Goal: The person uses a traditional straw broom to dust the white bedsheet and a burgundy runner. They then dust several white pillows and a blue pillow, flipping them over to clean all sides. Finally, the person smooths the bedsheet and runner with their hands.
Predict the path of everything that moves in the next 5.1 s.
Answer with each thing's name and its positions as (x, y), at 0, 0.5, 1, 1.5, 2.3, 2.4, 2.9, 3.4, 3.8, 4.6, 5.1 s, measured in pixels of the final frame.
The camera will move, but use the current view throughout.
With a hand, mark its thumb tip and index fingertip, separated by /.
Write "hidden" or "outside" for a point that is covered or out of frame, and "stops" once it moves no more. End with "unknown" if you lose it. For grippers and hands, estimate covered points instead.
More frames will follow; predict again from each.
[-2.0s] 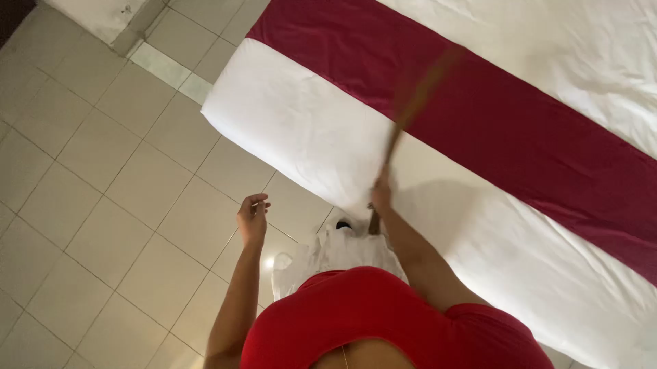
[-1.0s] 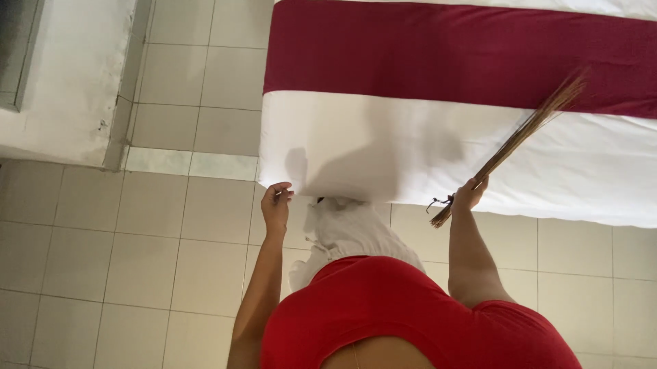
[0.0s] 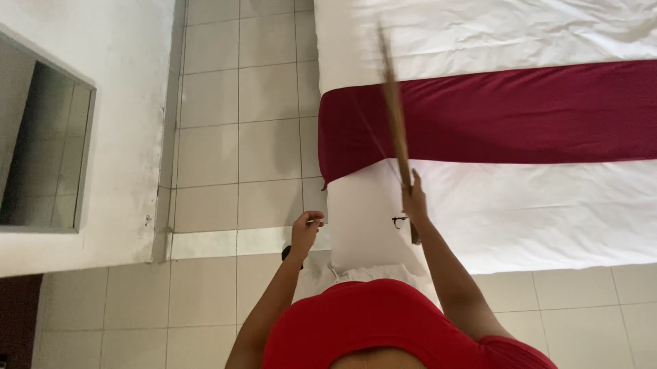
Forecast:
straw broom: (398, 133) (353, 195) (302, 146) (454, 282) (432, 213) (437, 224) (414, 194) (399, 262) (441, 95) (483, 53) outside
burgundy bed runner: (493, 116) (493, 116) (493, 116) (493, 116) (438, 127) (434, 128) (428, 131) (520, 185) stops
left hand: (317, 221)/(322, 215) (287, 195)/(292, 191) (246, 180)/(250, 175) (288, 172)/(292, 168) (364, 186)/(367, 188) (361, 183)/(368, 184) (327, 201)/(334, 209) (339, 130)/(347, 133) (326, 66)/(334, 66) outside outside
right hand: (403, 187)/(412, 172) (349, 235)/(353, 228) (304, 200)/(309, 194) (419, 277)/(416, 277) (386, 225)/(386, 227) (385, 233)/(385, 233) (353, 203)/(358, 203) (371, 252)/(367, 254) (393, 113)/(410, 118) (437, 68)/(452, 70) outside

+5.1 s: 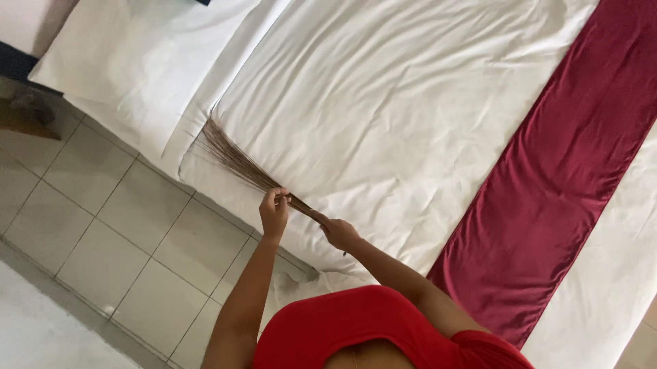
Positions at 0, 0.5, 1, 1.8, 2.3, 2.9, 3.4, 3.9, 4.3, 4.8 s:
straw broom: (275, 189) (447, 157) (470, 113) outside (478, 1) (456, 57) (285, 149) (431, 152) (283, 221) (299, 178)
left hand: (282, 197)/(286, 191) (307, 179)/(313, 175) (346, 137)/(343, 118) (352, 105)/(350, 87) (348, 104)/(347, 88) (346, 105)/(347, 84) (293, 187)/(291, 165) (266, 205)/(260, 192) (226, 203)/(225, 194) (207, 222)/(202, 213)
right hand: (321, 226)/(312, 213) (420, 182)/(432, 172) (457, 175)/(477, 159) (433, 28)/(441, 14) (465, 17)/(477, 2) (444, 112)/(459, 91) (336, 200)/(330, 184) (404, 204)/(421, 190) (333, 248)/(328, 239) (325, 221)/(323, 202)

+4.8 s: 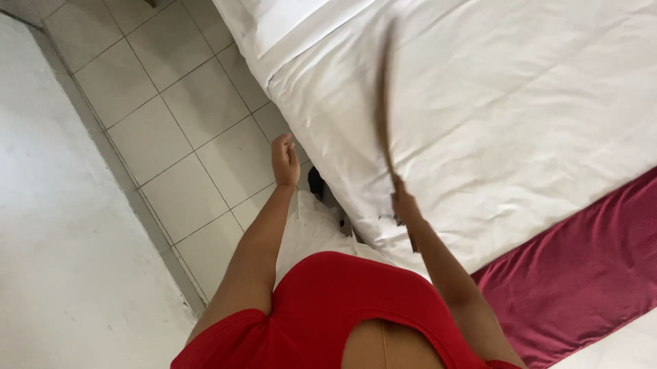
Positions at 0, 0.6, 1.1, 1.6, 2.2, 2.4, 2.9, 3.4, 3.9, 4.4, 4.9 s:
straw broom: (385, 144) (442, 111) (327, 157) (471, 86) outside (244, 12) outside (478, 124) (470, 140) (467, 140) (492, 199)
blue pillow: outside outside outside outside outside outside outside outside outside outside (442, 51)
left hand: (289, 145)/(289, 135) (271, 145)/(270, 134) (274, 139)/(274, 129) (283, 103)/(283, 93) (245, 36)/(246, 31) (252, 34)/(253, 32) outside/(255, 9) outside outside outside (383, 86)/(383, 86)
right hand: (391, 195)/(396, 177) (440, 185)/(452, 167) (357, 212)/(359, 191) (476, 169)/(475, 162) (342, 0)/outside (275, 35)/(269, 25) (332, 54)/(340, 41) (423, 145)/(444, 157) (393, 172)/(418, 175) (398, 172)/(418, 175) (444, 204)/(455, 209)

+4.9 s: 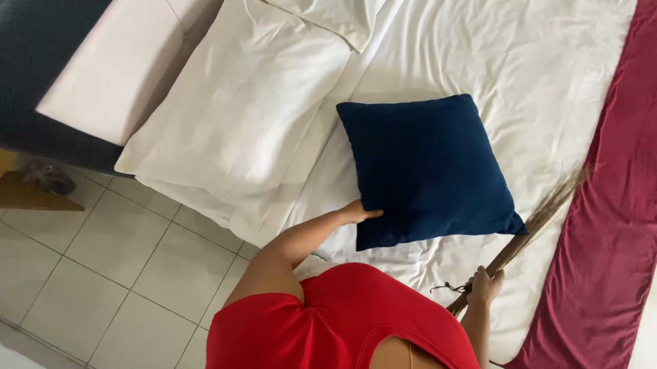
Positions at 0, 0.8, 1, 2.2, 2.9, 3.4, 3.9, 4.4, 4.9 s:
straw broom: (518, 243) (295, 147) (368, 124) (303, 157) (274, 207) (197, 122) (272, 157) (282, 159) (346, 205)
blue pillow: (426, 169) (409, 179) stops
white pillow: (241, 103) (238, 110) (238, 108) (235, 98) (236, 102) (236, 102) (236, 102) (246, 100) (193, 51)
left hand: (388, 211)/(377, 201) (227, 176)/(214, 190) (224, 169)/(220, 184) (215, 180)/(229, 190) (222, 186)/(218, 170) (213, 146)/(208, 126) (183, 122)/(168, 102) (191, 108)/(186, 103) outside
right hand: (483, 266)/(494, 265) (347, 194)/(344, 178) (376, 171)/(379, 150) (349, 217)/(336, 194) (300, 289)/(298, 265) (208, 220)/(214, 197) (243, 206)/(261, 189) (244, 231)/(262, 218) (310, 262)/(331, 247)

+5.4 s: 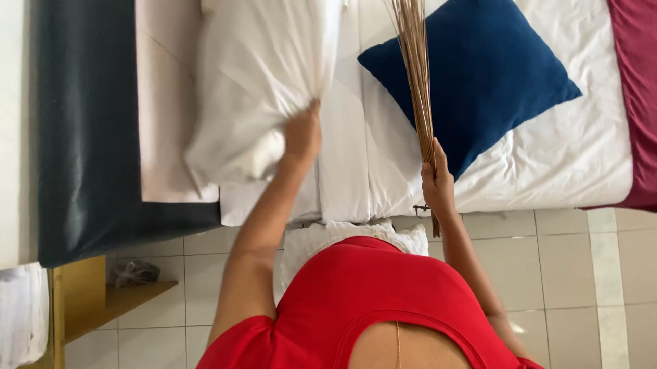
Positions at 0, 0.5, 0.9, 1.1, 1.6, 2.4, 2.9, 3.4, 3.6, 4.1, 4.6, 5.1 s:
straw broom: (423, 108) (280, 130) (416, 45) (317, 62) (395, 52) (362, 96) (352, 72) (343, 51) (341, 51) (300, 96) (317, 152) (331, 156)
white pillow: (265, 82) (295, 95) (295, 95) (295, 95) (295, 95) (299, 98) (288, 77) (264, 48) (251, 55) stops
left hand: (309, 120)/(314, 102) (283, 161)/(254, 148) (277, 168)/(241, 160) (285, 153)/(245, 135) (319, 144)/(288, 110) (262, 130)/(244, 133) (256, 126)/(255, 132) (216, 116)/(200, 113) (252, 111)/(224, 98) (295, 147)/(264, 126) (271, 191)/(248, 205) (273, 188)/(272, 188)
right hand: (428, 165)/(436, 140) (345, 179)/(331, 164) (429, 96)/(428, 70) (373, 128)/(359, 98) (419, 98)/(414, 75) (373, 146)/(386, 125) (345, 127)/(357, 133) (345, 105)/(349, 99) (360, 91)/(362, 76) (368, 136)/(359, 124) (385, 165)/(374, 156) (396, 169)/(383, 157)

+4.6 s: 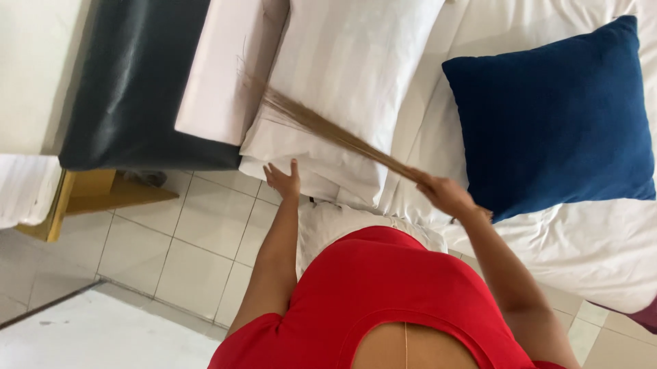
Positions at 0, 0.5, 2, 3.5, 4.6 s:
straw broom: (357, 146) (369, 155) (406, 86) (437, 107) (395, 63)
white pillow: (344, 87) (344, 87) (344, 87) (344, 87) (346, 58)
left hand: (296, 159)/(268, 163) (298, 157)/(298, 156) (398, 106)/(397, 87) (432, 144)/(441, 129) (295, 86)/(281, 90)
right hand: (419, 189)/(412, 174) (427, 197)/(420, 179) (414, 163)/(412, 153) (413, 161)/(409, 148) (391, 125)/(394, 118)

